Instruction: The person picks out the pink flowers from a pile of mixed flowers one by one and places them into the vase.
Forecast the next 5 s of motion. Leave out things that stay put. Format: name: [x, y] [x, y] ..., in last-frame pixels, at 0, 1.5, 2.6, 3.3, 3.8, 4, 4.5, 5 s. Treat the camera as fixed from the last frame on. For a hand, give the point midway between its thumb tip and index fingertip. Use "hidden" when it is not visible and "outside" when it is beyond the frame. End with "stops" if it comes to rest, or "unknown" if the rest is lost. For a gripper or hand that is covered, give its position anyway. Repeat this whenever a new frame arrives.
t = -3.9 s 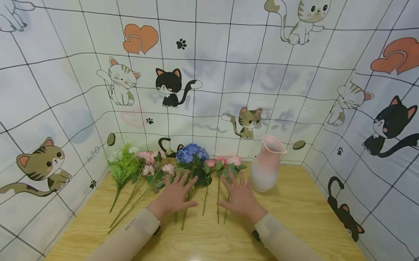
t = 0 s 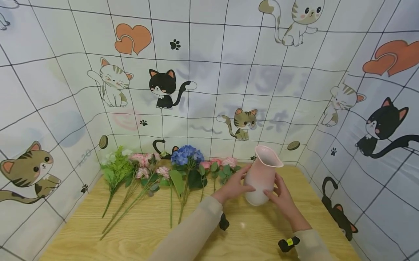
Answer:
left hand: [257, 175] [251, 181] [190, 177] [158, 175] [143, 184] [137, 193] [124, 209] [124, 220]

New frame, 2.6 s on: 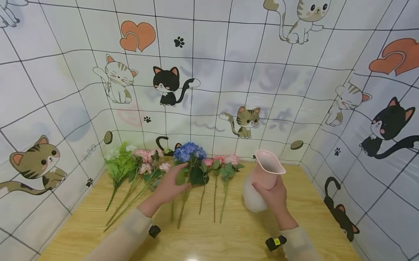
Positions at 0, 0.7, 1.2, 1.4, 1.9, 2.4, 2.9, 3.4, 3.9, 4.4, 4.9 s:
left hand: [192, 173] [161, 171] [146, 180] [140, 188] [127, 204] [127, 214] [124, 217] [120, 220] stops

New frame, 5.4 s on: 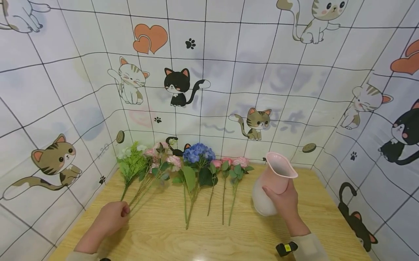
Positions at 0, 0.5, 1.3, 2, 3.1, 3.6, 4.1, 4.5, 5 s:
pink flower stem with two blooms and a bud: [154, 179] [159, 167] [186, 162] [204, 160] [233, 155] [235, 155] [235, 157] stops
left hand: [131, 215] [139, 209] [170, 204] [187, 204] [212, 206] [214, 205] [213, 205] [214, 207] [216, 209]
right hand: [276, 180] [275, 179] [288, 186] [272, 195] [227, 180] stops

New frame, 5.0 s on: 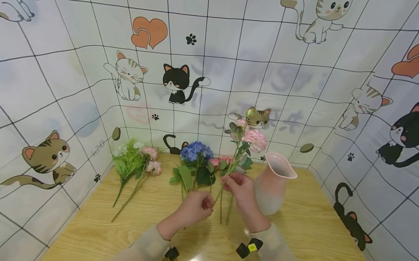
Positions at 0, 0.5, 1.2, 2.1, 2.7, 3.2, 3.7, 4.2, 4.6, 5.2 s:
pink flower stem with two blooms and a bud: [236, 158] [237, 155] [262, 142] [289, 126] [305, 120] [321, 119] [342, 118] [331, 122] [312, 126] [301, 132]
left hand: [215, 209] [218, 210] [235, 196] [268, 184] [274, 187] stops
right hand: [229, 178] [232, 177] [256, 165] [277, 151] [285, 146] [296, 142] [308, 141] [306, 148] [296, 155] [292, 160]

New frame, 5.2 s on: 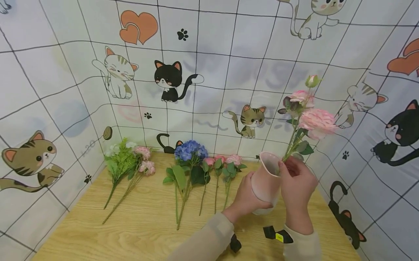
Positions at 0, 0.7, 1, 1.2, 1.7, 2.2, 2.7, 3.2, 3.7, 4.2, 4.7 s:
pink flower stem with two blooms and a bud: [296, 130] [271, 151] stops
right hand: [286, 160] [289, 161] [294, 159] [298, 158] [301, 162] [277, 168] [270, 168] stops

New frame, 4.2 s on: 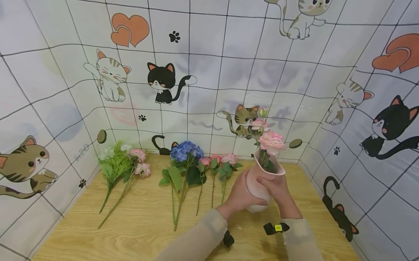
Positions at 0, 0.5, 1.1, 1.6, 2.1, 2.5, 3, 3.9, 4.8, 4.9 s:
left hand: [263, 185] [259, 183] [252, 185] [238, 186] [218, 183] [202, 183] [183, 184] [145, 187] [119, 199] [117, 202]

